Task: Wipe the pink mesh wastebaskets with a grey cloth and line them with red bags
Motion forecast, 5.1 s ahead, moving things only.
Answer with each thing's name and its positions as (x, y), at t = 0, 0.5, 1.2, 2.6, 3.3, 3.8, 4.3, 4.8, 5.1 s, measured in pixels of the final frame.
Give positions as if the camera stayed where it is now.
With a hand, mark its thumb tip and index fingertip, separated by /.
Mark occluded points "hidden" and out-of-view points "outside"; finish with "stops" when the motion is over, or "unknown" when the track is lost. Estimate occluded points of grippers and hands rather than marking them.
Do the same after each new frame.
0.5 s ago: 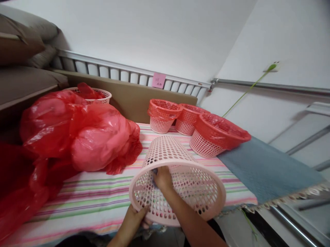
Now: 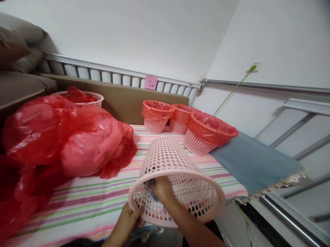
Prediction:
pink mesh wastebasket: (173, 183) (173, 183) (164, 181) (169, 181) (166, 182) (171, 180) (168, 181) (173, 182) (174, 182)
grey cloth: (153, 187) (156, 174) (141, 186) (152, 168) (143, 210) (153, 170) (148, 178) (153, 179) (155, 173)
left hand: (145, 202)/(144, 213) (151, 210)/(151, 216) (137, 205)/(135, 215) (137, 200)/(135, 209) (137, 200)/(135, 211) (136, 195)/(136, 200) (142, 200)/(142, 212) (142, 198)/(143, 213) (142, 198)/(143, 210)
right hand: (153, 182)/(151, 173) (154, 162)/(154, 157) (144, 189)/(143, 178) (149, 162)/(149, 157) (145, 216)/(143, 202) (152, 160)/(151, 156) (149, 185)/(150, 173) (153, 169)/(153, 163) (154, 161)/(154, 156)

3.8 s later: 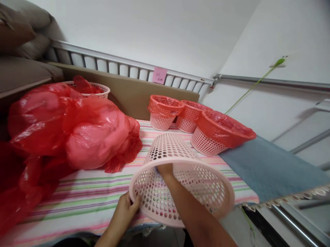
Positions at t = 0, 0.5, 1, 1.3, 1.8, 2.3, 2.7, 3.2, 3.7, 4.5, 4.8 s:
pink mesh wastebasket: (178, 180) (175, 181) (181, 182) (182, 183) (174, 182) (160, 190) (155, 187) (161, 182) (156, 182) (188, 212) (176, 202)
grey cloth: (158, 167) (152, 176) (157, 176) (159, 171) (143, 185) (130, 212) (138, 191) (149, 178) (140, 220) (189, 179) (203, 178)
left hand: (141, 193)/(140, 198) (147, 199)/(146, 211) (147, 197)/(147, 212) (147, 197)/(147, 208) (140, 200)/(140, 206) (130, 219)/(128, 227) (129, 218)/(128, 225) (132, 210)/(131, 218) (129, 211)/(127, 211) (179, 175)/(186, 170) (156, 188)/(161, 171)
right hand: (157, 157)/(157, 153) (154, 183)/(154, 170) (159, 167)/(158, 160) (159, 158)/(159, 153) (146, 189)/(146, 177) (137, 222)/(132, 205) (143, 188)/(140, 175) (144, 164)/(143, 159) (149, 228)/(141, 211) (204, 188)/(191, 170) (209, 187)/(206, 171)

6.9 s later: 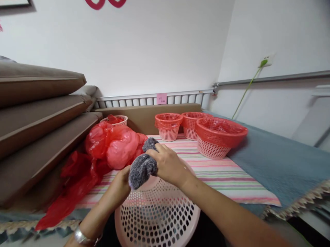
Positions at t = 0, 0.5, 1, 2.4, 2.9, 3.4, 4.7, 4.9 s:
pink mesh wastebasket: hidden (154, 198) hidden (159, 192) (164, 196) (170, 202) (158, 199) (157, 197)
grey cloth: (143, 165) (165, 157) (149, 166) (180, 166) (142, 162) (149, 166) (158, 165) (187, 173)
right hand: (153, 162)/(149, 155) (168, 161)/(163, 151) (157, 164)/(153, 155) (183, 168)/(179, 157) (155, 153)/(149, 148) (158, 159)/(153, 152) (168, 165)/(163, 152) (193, 178)/(189, 161)

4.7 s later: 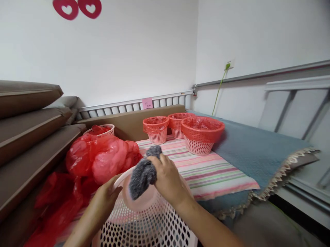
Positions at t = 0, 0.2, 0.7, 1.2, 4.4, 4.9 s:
pink mesh wastebasket: (147, 211) (147, 208) (154, 208) (149, 211) (140, 220) (139, 219)
grey cloth: (144, 174) (175, 176) (139, 175) (151, 168) (151, 173) (150, 171)
left hand: (125, 184)/(128, 175) (122, 188)/(123, 179) (135, 180)/(136, 171) (126, 189)/(127, 180) (121, 189)/(125, 180) (119, 186)/(126, 174)
right hand: (154, 172)/(148, 159) (180, 180)/(175, 164) (148, 172)/(142, 162) (158, 168)/(152, 155) (158, 174)/(151, 160) (157, 169)/(149, 156)

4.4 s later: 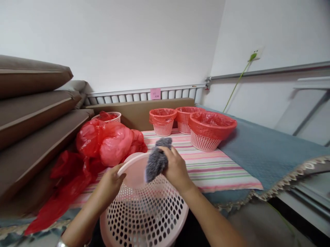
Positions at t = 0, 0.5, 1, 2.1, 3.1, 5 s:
grey cloth: (157, 161) (157, 159) (143, 165) (148, 160) (154, 156) (126, 174)
left hand: (128, 172)/(131, 165) (126, 169)/(133, 159) (134, 170)/(137, 160) (131, 170)/(135, 161) (127, 173)/(129, 164) unknown
right hand: (164, 163)/(158, 149) (163, 158)/(157, 145) (152, 160)/(144, 148) (156, 160)/(148, 145) (160, 159)/(154, 144) (137, 165)/(126, 153)

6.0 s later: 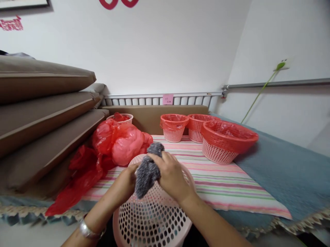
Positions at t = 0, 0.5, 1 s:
pink mesh wastebasket: (153, 202) (151, 198) (148, 198)
grey cloth: (147, 171) (186, 177) (156, 170)
left hand: (145, 170)/(147, 162) (136, 180)/(142, 168) (136, 177)/(140, 166)
right hand: (158, 168)/(148, 154) (188, 178)/(185, 164) (164, 169)/(156, 155)

